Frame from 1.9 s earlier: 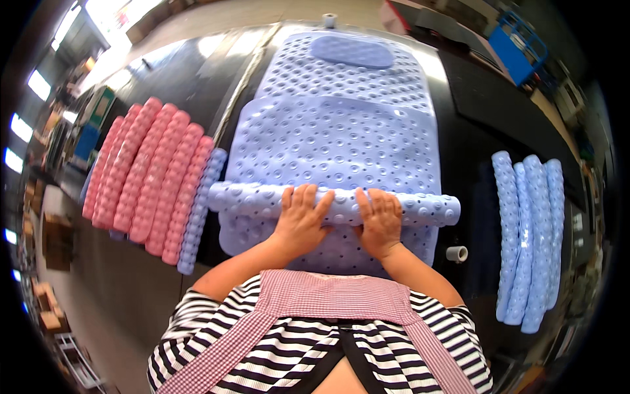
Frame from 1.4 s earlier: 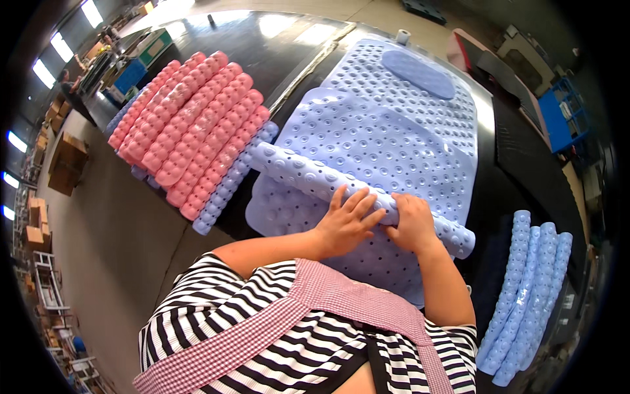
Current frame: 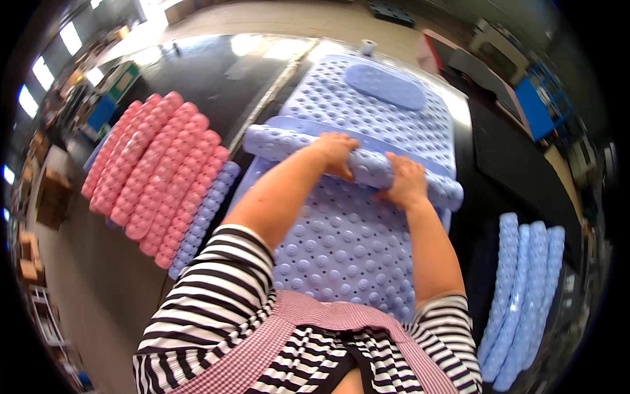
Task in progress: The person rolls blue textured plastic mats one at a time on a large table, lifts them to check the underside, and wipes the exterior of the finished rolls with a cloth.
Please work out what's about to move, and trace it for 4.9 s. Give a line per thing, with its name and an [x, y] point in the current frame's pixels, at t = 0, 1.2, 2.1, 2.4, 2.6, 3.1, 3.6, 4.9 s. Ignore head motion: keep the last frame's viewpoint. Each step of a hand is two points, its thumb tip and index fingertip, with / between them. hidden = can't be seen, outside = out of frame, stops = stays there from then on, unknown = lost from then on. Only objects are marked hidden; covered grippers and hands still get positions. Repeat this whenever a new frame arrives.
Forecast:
blue textured bath mat: [358, 164] [350, 252] [346, 251] [347, 252] [348, 256] [337, 273] [347, 233] [361, 157]
small roll of clear wrapping film: [448, 309] [448, 309] [373, 242] [377, 240] [378, 247] [341, 327] [369, 198] [385, 147]
left hand: [348, 183]/[357, 148] [314, 263]/[341, 233] [331, 265]/[346, 228] [358, 250]/[372, 237] [364, 251]/[368, 252] [338, 251]/[340, 239] [317, 259]/[330, 236] [340, 170]/[357, 142]
right hand: [377, 196]/[388, 158] [466, 294]/[467, 282] [367, 233]/[366, 234] [369, 226]/[367, 229] [362, 236]/[360, 228] [330, 315]/[385, 268] [366, 191]/[360, 187] [380, 148]/[371, 143]

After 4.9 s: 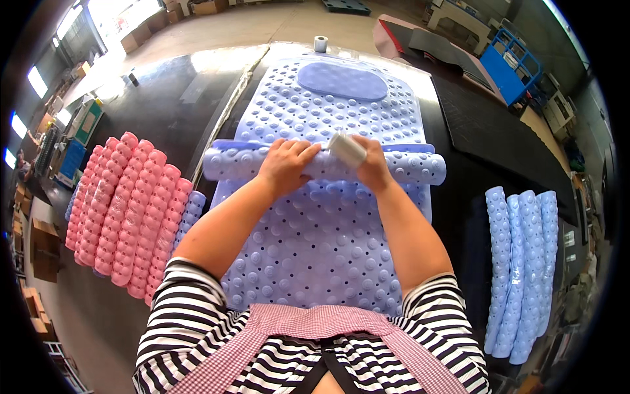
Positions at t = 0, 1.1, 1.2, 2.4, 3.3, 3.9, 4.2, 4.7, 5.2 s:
blue textured bath mat: [326, 164] [335, 158] [334, 155] [363, 201] [568, 286] [549, 265] stops
blue textured bath mat: [325, 192] [325, 192] [325, 192] [325, 192] [325, 192] [325, 192] [325, 192] [326, 216] [315, 215]
small roll of clear wrapping film: [348, 150] [347, 128] [346, 131] hidden [445, 291] stops
left hand: [307, 180]/[319, 148] [321, 177]/[327, 141] [322, 174]/[327, 136] [383, 199]/[371, 202] [513, 328]/[525, 305] [361, 324]/[361, 305] [278, 295]/[272, 288] [219, 286]/[208, 278] [215, 281]/[206, 274]
right hand: [343, 151]/[333, 148] [347, 126]/[342, 124] [346, 130]/[341, 127] [433, 292]/[439, 285] [538, 349]/[561, 323] [538, 322]/[553, 303] [511, 329]/[525, 311] [400, 304]/[413, 284] [427, 287]/[437, 277]

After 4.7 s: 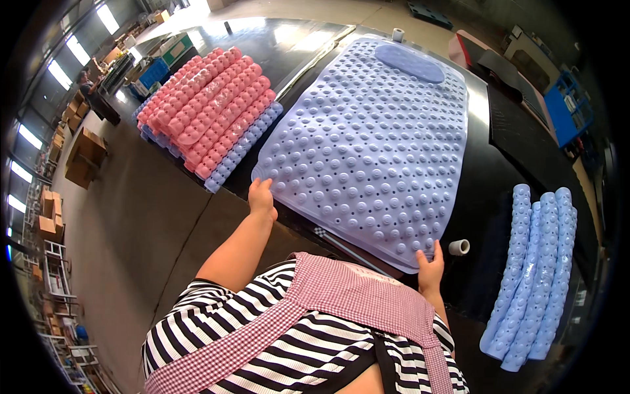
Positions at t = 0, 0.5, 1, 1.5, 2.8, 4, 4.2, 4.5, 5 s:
blue textured bath mat: [374, 143] [372, 144] [373, 142] [373, 145] [425, 15] [374, 127] [377, 129] [382, 130] [377, 134]
left hand: [267, 180]/[258, 177] [265, 177]/[258, 173] [260, 175]/[254, 170] [285, 180]/[290, 184] unknown
right hand: [416, 253]/[432, 241] [444, 245]/[455, 242] [453, 249]/[449, 239] [428, 249]/[423, 240] unknown

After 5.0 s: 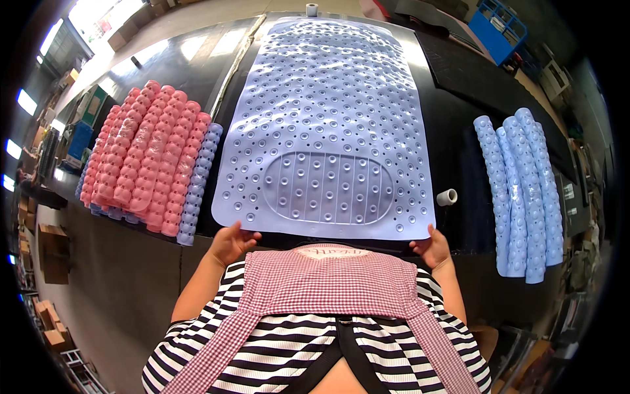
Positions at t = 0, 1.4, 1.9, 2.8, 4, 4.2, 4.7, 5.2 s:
blue textured bath mat: [328, 118] [329, 123] [355, 112] [326, 121] [324, 113] [324, 103] [328, 99] [323, 88]
left hand: [239, 221]/[250, 220] [300, 221]/[301, 211] [298, 198]/[294, 192] [306, 201]/[303, 190] [321, 171]/[312, 159] [322, 149]/[313, 142] [331, 143]/[315, 130] [337, 113]/[322, 109]
right hand: [428, 223]/[415, 225] [362, 225]/[359, 212] [352, 201]/[359, 197] [357, 191]/[368, 189] [363, 158]/[378, 161] [362, 164]/[378, 161] [358, 133]/[378, 137] [353, 127]/[367, 118]

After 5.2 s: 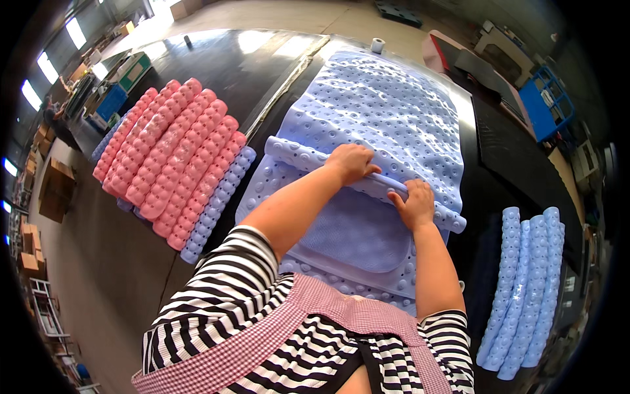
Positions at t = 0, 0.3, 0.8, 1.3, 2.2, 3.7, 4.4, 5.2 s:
blue textured bath mat: [372, 143] [379, 151] [380, 147] [352, 209] [370, 167] [369, 202] [369, 192] [355, 193]
left hand: [379, 175]/[365, 165] [359, 192]/[359, 159] [358, 181]/[363, 152] [340, 252]/[346, 225] [383, 202]/[379, 176] [381, 241]/[383, 213] [367, 216]/[379, 183] [378, 220]/[380, 191]
right hand: [390, 194]/[406, 187] [388, 179]/[405, 173] [381, 185]/[400, 169] [371, 260]/[391, 247] [384, 199]/[404, 186] [386, 232]/[400, 213] [378, 216]/[391, 196] [382, 221]/[391, 199]

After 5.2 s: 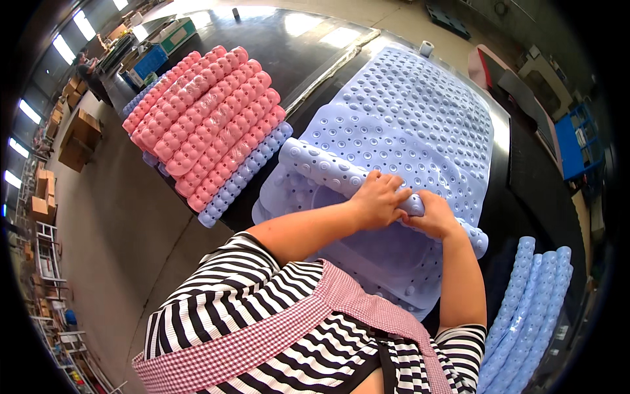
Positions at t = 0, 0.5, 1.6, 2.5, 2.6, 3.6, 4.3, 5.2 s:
blue textured bath mat: [384, 187] [406, 180] [377, 244] [395, 234] [396, 235] [392, 235] [381, 242] [395, 208]
small roll of clear wrapping film: [463, 306] [463, 306] [463, 306] [463, 306] [462, 307] [416, 234] [379, 282] [422, 178]
left hand: [401, 219]/[409, 190] [415, 176]/[405, 172] [367, 249]/[389, 242] [366, 242]/[398, 221] [366, 241]/[398, 220] [396, 243]/[421, 213] [404, 193]/[404, 190] [364, 230]/[385, 201]
right hand: [405, 221]/[417, 201] [406, 210]/[431, 183] [396, 272]/[405, 255] [473, 297]/[475, 291] [469, 298]/[471, 291] [409, 217]/[405, 222] [368, 262]/[426, 224] [415, 174]/[411, 169]

